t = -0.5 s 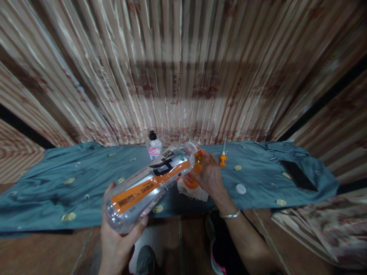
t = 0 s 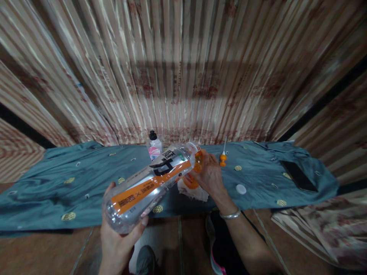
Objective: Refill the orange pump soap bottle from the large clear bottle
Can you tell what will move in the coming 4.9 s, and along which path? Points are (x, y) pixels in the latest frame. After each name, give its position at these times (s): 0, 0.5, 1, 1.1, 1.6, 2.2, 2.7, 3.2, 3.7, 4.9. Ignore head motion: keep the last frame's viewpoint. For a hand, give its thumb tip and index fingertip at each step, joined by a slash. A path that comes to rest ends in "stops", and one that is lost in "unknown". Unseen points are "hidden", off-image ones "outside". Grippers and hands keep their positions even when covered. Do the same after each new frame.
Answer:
large clear bottle with orange and silver label: (149, 187) (149, 187) (149, 187) (149, 187) (149, 187) (149, 187) (151, 186) (155, 186) (159, 183) (162, 182)
left hand: (145, 207)/(121, 186) (146, 207)/(118, 185) (146, 208)/(114, 184) (146, 207)/(114, 184) (147, 208)/(113, 184) (147, 208)/(115, 184) (146, 209)/(115, 184) (147, 210)/(115, 185) (153, 214)/(119, 183) (156, 213)/(121, 184)

